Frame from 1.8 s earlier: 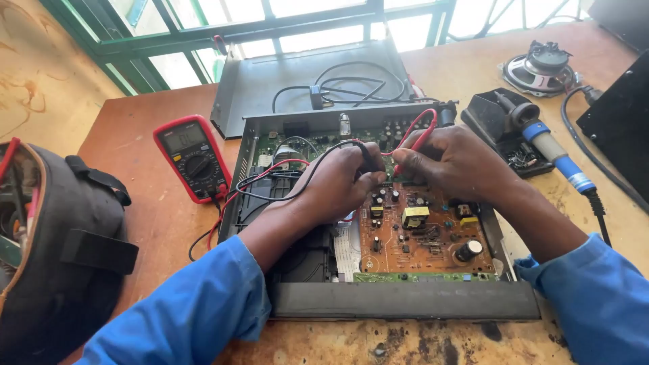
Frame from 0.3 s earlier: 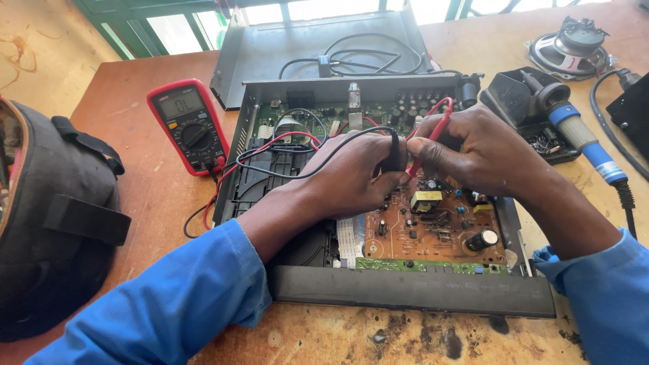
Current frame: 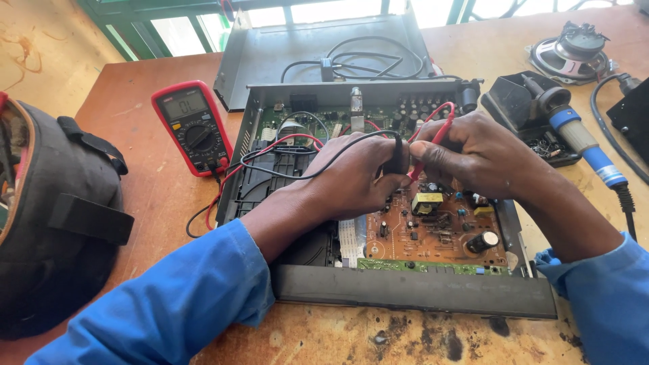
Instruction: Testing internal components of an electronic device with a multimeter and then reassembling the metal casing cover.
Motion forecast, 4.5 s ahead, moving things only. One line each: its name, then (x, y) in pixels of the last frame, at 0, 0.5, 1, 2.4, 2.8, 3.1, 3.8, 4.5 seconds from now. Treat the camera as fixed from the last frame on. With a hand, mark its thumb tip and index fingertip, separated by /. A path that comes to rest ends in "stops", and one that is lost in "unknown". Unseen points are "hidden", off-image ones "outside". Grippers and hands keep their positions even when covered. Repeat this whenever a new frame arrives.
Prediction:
red multimeter probe: (430, 148) (493, 117) (354, 95) hidden (144, 205) stops
black multimeter probe: (399, 157) (376, 124) (328, 141) hidden (120, 193) stops
DVD player chassis: (377, 200) (377, 200) (377, 200) (377, 200) (373, 186) (376, 198) (395, 252) (405, 257)
left hand: (402, 181)/(393, 177) (411, 140)/(404, 147) (293, 60)/(363, 124) (83, 139)/(145, 137) (238, 292)/(179, 251) (245, 251)/(177, 229) (247, 209)/(230, 193) (262, 253)/(199, 205)
right hand: (410, 150)/(418, 173) (500, 62)/(481, 118) (358, 120)/(386, 121) (334, 168)/(337, 147) (428, 103)/(450, 68) (452, 118)/(460, 93) (527, 221)/(570, 228) (485, 218)/(512, 228)

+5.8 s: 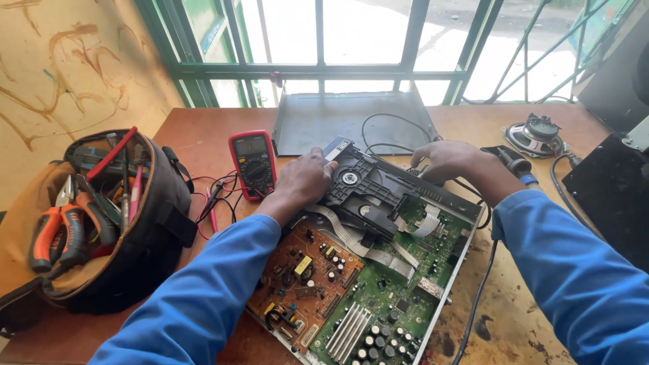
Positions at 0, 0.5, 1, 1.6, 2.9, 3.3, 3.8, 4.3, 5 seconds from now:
DVD player chassis: (360, 259) (367, 257) (375, 249) (376, 247) (390, 233) (389, 232) (397, 238) stops
scratched metal casing cover: (352, 122) (352, 122) (352, 122) (352, 122) (352, 122) (352, 122) (365, 126) (358, 120) (357, 123)
black power cord: (461, 185) (520, 228) (494, 331) stops
left hand: (338, 161)/(320, 160) (354, 161)/(342, 160) (378, 154)/(368, 157) (317, 140)/(313, 120) (267, 149)/(256, 126) (293, 146)/(276, 140) (287, 149)/(288, 157) (285, 143)/(286, 152) (284, 145)/(283, 147)
right hand: (425, 179)/(411, 165) (483, 189)/(498, 215) (465, 197)/(474, 201) (447, 182)/(469, 191) (464, 193)/(477, 222) (467, 138)/(482, 145) (436, 135)/(460, 144) (436, 120)/(449, 127) (435, 122)/(439, 134)

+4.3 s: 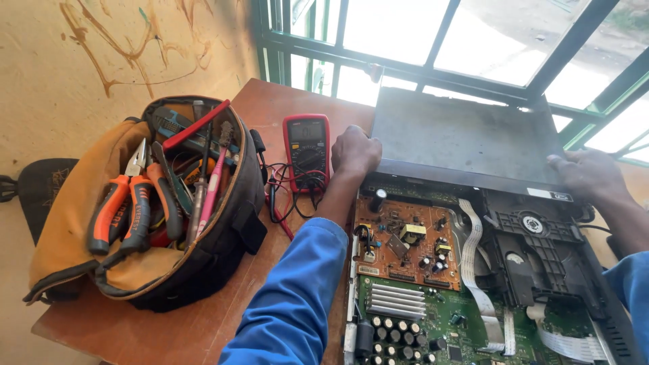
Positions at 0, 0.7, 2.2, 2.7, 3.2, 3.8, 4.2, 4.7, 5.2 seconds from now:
scratched metal casing cover: (464, 137) (466, 140) (515, 55) outside outside (598, 346) (580, 341) (579, 340) (572, 339)
left hand: (370, 144)/(370, 155) (370, 146)/(368, 149) outside (589, 183)/outside (408, 226)/(355, 175) (382, 306)/(383, 296) (371, 289)/(366, 283) (366, 285)/(359, 274) (366, 286)/(358, 288)
right hand: (549, 154)/(558, 165) (550, 158)/(546, 171) outside/(622, 44) outside unknown

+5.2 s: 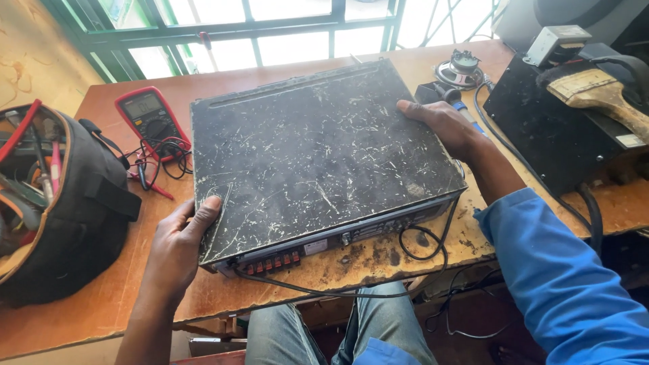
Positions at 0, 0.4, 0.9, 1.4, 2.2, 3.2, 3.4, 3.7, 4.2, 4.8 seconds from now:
scratched metal casing cover: (319, 160) (320, 160) (315, 157) (319, 163) (328, 165) (333, 171) (330, 174) stops
left hand: (214, 198)/(220, 207) (211, 200)/(218, 224) (216, 206)/(226, 218) (228, 208)/(227, 204) (223, 213)/(223, 210) (214, 212)/(226, 212) (216, 211)/(226, 209) (216, 207)/(228, 202) (215, 203)/(229, 196) (218, 214)/(223, 200)
right hand: (397, 102)/(401, 136) (399, 104)/(407, 138) (404, 110)/(400, 128) (408, 118)/(410, 117) (403, 134)/(407, 119) (410, 124)/(405, 129) (410, 125)/(403, 136) (410, 128)/(403, 131) (409, 124)/(404, 127) (357, 110)/(352, 99)

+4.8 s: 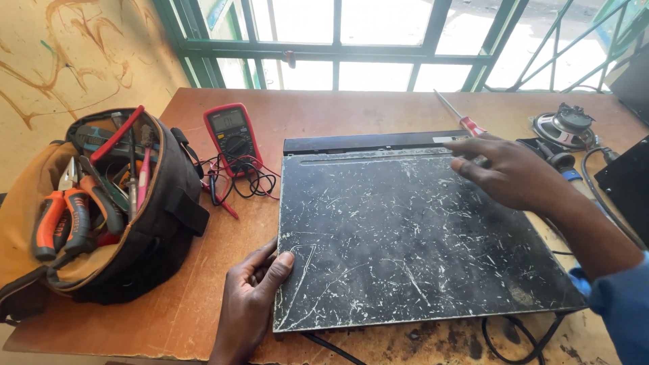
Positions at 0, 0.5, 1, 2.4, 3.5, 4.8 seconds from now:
left hand: (289, 256)/(291, 236) (293, 263)/(289, 236) (293, 261)/(285, 235) (284, 240)/(292, 247) (278, 219)/(269, 205) (354, 196)/(322, 151)
right hand: (455, 165)/(445, 149) (401, 148)/(387, 151) (394, 151)/(387, 154) (388, 155)/(387, 153) (382, 162)/(391, 152) (374, 169)/(388, 150)

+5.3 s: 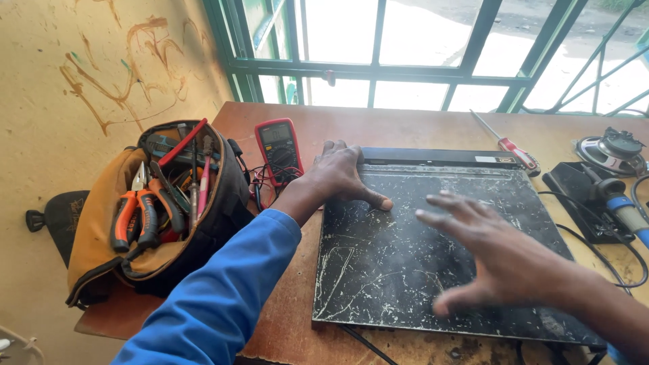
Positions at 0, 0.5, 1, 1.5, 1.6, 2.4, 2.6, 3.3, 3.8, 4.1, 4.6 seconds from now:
left hand: (391, 209)/(361, 173) (395, 198)/(360, 172) (397, 194)/(363, 165) (396, 192)/(363, 167) (396, 191)/(363, 167) (396, 187)/(361, 167) (393, 184)/(360, 165) (383, 209)/(359, 163) (384, 241)/(360, 165) (358, 335)/(363, 213) (357, 333)/(357, 221)
right hand: (430, 309)/(414, 210) (433, 335)/(420, 249) (437, 179)/(446, 167) (427, 177)/(428, 165) (425, 175)/(427, 164) (421, 172)/(425, 163) (424, 167)/(425, 163) (425, 164)/(427, 162) (426, 163)/(427, 160) (427, 163)/(430, 167) (428, 162)/(431, 165)

